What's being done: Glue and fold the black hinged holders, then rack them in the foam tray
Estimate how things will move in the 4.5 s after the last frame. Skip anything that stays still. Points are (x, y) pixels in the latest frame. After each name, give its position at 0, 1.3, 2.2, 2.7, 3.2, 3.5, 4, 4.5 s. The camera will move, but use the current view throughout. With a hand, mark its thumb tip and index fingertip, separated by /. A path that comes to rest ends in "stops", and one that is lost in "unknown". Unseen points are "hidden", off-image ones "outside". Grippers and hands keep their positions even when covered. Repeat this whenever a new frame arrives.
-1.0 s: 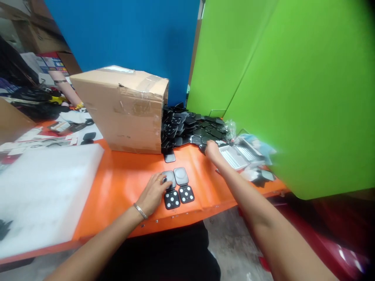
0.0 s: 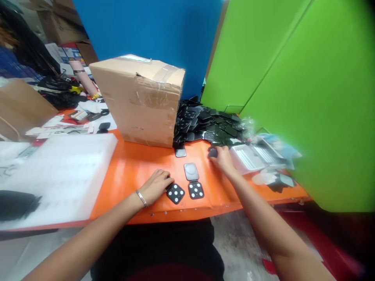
black hinged holder with glue dots: (172, 187) (164, 204) (168, 214) (169, 214) (169, 215) (170, 215) (171, 214) (172, 210)
black square pad: (213, 153) (184, 187) (170, 202) (171, 202) (172, 203) (173, 202) stops
left hand: (169, 186)/(174, 182) (166, 201)/(169, 194) (168, 208)/(173, 201) (170, 209)/(175, 202) (170, 211)/(176, 202) (170, 211)/(176, 202) (170, 201)/(175, 204) (171, 204)/(177, 205)
right hand: (211, 158)/(213, 150) (186, 183)/(188, 187) (170, 197)/(177, 202) (171, 196)/(178, 203) (170, 197)/(177, 203) (171, 197)/(180, 203) (176, 196)/(180, 201) (176, 198)/(185, 198)

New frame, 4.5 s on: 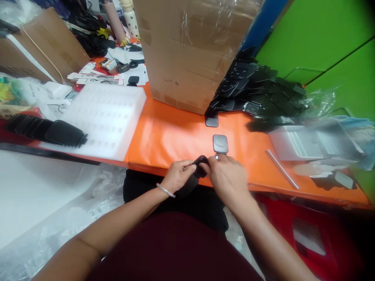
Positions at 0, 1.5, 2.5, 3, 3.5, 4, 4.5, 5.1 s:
black hinged holder with glue dots: (195, 173) (194, 172) (172, 152) stops
black square pad: (201, 165) (198, 158) (178, 151) (175, 152) (179, 151) (177, 151) (179, 152) (181, 151)
left hand: (199, 167)/(203, 169) (204, 171)/(198, 157) (174, 160)/(173, 146) stops
right hand: (203, 163)/(212, 165) (193, 156)/(196, 155) (183, 152)/(177, 148) (179, 151)/(174, 150) (181, 157)/(174, 149) (184, 155)/(177, 147) (195, 161)/(181, 153) (199, 150)/(192, 146)

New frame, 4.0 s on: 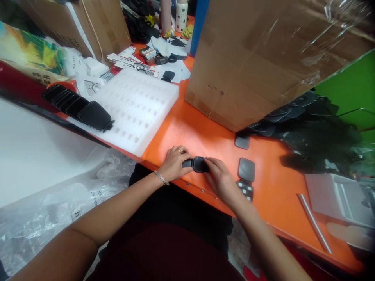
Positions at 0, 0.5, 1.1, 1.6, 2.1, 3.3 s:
black hinged holder with glue dots: (193, 164) (196, 164) (199, 166) (187, 166) (63, 106) (81, 113)
black square pad: (200, 164) (200, 164) (202, 164) (197, 163) (84, 117) (93, 119)
left hand: (193, 169)/(195, 158) (192, 168)/(195, 158) (192, 169)/(195, 158) (178, 166)/(174, 157) (42, 91)/(29, 77) (80, 103)/(76, 94)
right hand: (208, 171)/(202, 160) (217, 180)/(203, 167) (225, 171)/(218, 163) (213, 174)/(211, 170) stops

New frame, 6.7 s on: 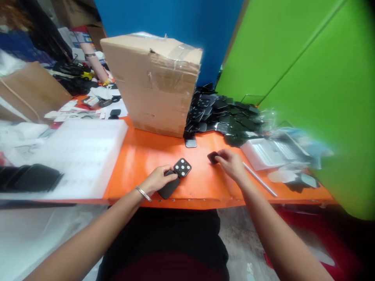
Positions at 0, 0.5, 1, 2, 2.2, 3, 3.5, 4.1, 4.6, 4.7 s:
black hinged holder with glue dots: (175, 177) (171, 187) (176, 194) (176, 193) (176, 193) (177, 189) (179, 191) (182, 195) (174, 192) (174, 191)
black square pad: (213, 158) (201, 170) (183, 179) (181, 180) (181, 180) (181, 177) (181, 178) (184, 182) (177, 178) (176, 177)
left hand: (179, 175)/(178, 175) (177, 183)/(178, 180) (181, 191)/(184, 186) (180, 191)/(183, 187) (180, 191)/(183, 187) (181, 187)/(183, 181) (185, 189)/(183, 182) (188, 195)/(187, 188) (173, 178)/(177, 183) (174, 178)/(177, 182)
right hand: (216, 156)/(216, 156) (204, 168)/(204, 170) (183, 173)/(185, 175) (182, 174)/(185, 176) (182, 173)/(185, 177) (184, 176)/(188, 167) (181, 178)/(187, 182) (178, 172)/(186, 179) (189, 169)/(183, 180) (184, 172)/(183, 184)

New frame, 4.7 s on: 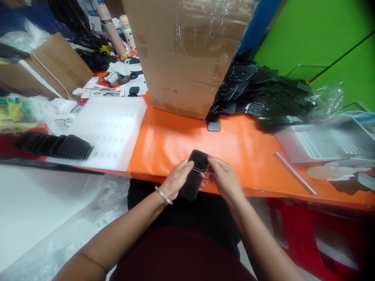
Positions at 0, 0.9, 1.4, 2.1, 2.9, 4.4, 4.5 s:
black hinged holder with glue dots: (195, 173) (188, 171) (190, 173) (186, 166) (75, 150) hidden (82, 149)
black square pad: (199, 160) (188, 157) (191, 160) (184, 158) (69, 151) hidden hidden
left hand: (196, 160)/(199, 165) (197, 171)/(194, 160) (197, 173)/(196, 163) (184, 177)/(185, 165) (59, 143)/(65, 141) unknown
right hand: (208, 156)/(205, 168) (192, 156)/(194, 155) (185, 160)/(189, 157) (175, 156)/(181, 163) (189, 160)/(190, 158) (199, 154)/(193, 160) (206, 153)/(198, 159)

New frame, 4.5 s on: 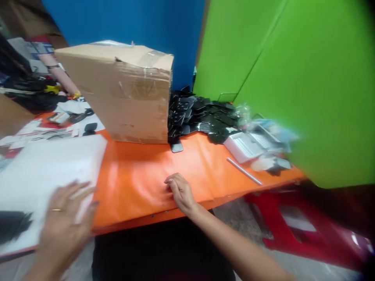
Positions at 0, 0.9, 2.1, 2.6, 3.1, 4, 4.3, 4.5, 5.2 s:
black hinged holder: hidden hidden (205, 128) (203, 124) (209, 100) (169, 175) (167, 173) (163, 173) (148, 181)
black hinged holder: hidden hidden hidden hidden hidden hidden (205, 128) (203, 129) (213, 134)
right hand: (172, 179)/(166, 187) (187, 158)/(190, 150) (201, 146)/(204, 138) (203, 127)/(205, 120) (213, 101)/(211, 106) (204, 129)/(203, 127) (208, 133)/(206, 135) (204, 134)/(205, 126) (215, 129)/(212, 124)

